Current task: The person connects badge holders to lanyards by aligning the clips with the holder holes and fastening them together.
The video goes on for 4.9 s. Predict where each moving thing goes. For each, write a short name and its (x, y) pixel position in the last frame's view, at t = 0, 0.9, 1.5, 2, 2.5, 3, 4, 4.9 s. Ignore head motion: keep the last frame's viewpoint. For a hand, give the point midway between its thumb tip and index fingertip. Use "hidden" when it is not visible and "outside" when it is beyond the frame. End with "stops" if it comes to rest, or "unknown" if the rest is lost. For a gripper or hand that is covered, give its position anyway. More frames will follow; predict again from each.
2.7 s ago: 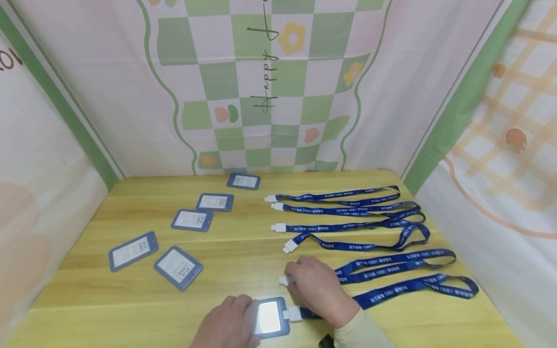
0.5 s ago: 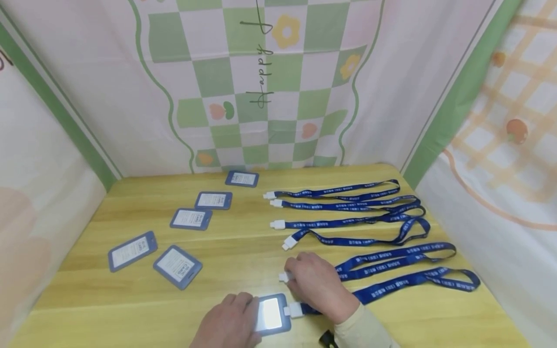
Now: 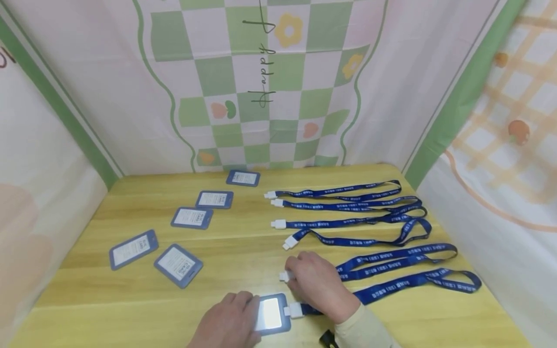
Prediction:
left hand: (271, 318) (264, 311) (233, 283) (209, 267) (197, 261) (193, 262) (198, 266) (202, 268)

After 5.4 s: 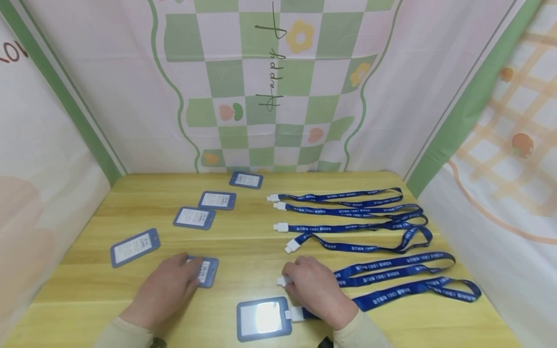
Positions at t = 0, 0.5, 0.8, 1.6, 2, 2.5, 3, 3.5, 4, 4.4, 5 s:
blue badge holder: (191, 271) (196, 272) (201, 273) (210, 276) (216, 278) (223, 281) (231, 281) (238, 280) (244, 282) (247, 283) (249, 283)
left hand: (212, 269) (217, 271) (220, 271) (230, 276) (233, 277) (239, 278) (246, 277) (251, 277) (257, 278) (259, 281) (260, 282)

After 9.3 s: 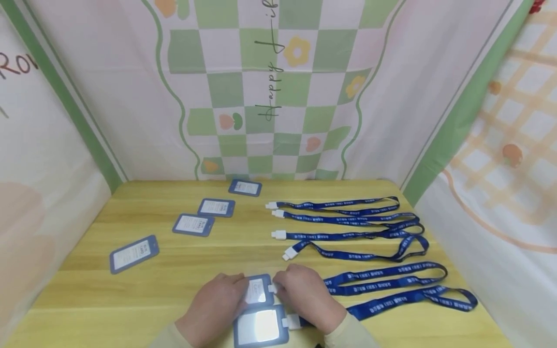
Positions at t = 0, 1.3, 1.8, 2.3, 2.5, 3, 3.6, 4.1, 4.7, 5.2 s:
left hand: (261, 292) (268, 301) (267, 302) (269, 303) (270, 305) (267, 303) (269, 302) (271, 306) stops
right hand: (286, 289) (291, 291) (290, 292) (296, 274) (300, 263) (301, 253) (301, 255) (301, 256) (296, 258) (289, 259)

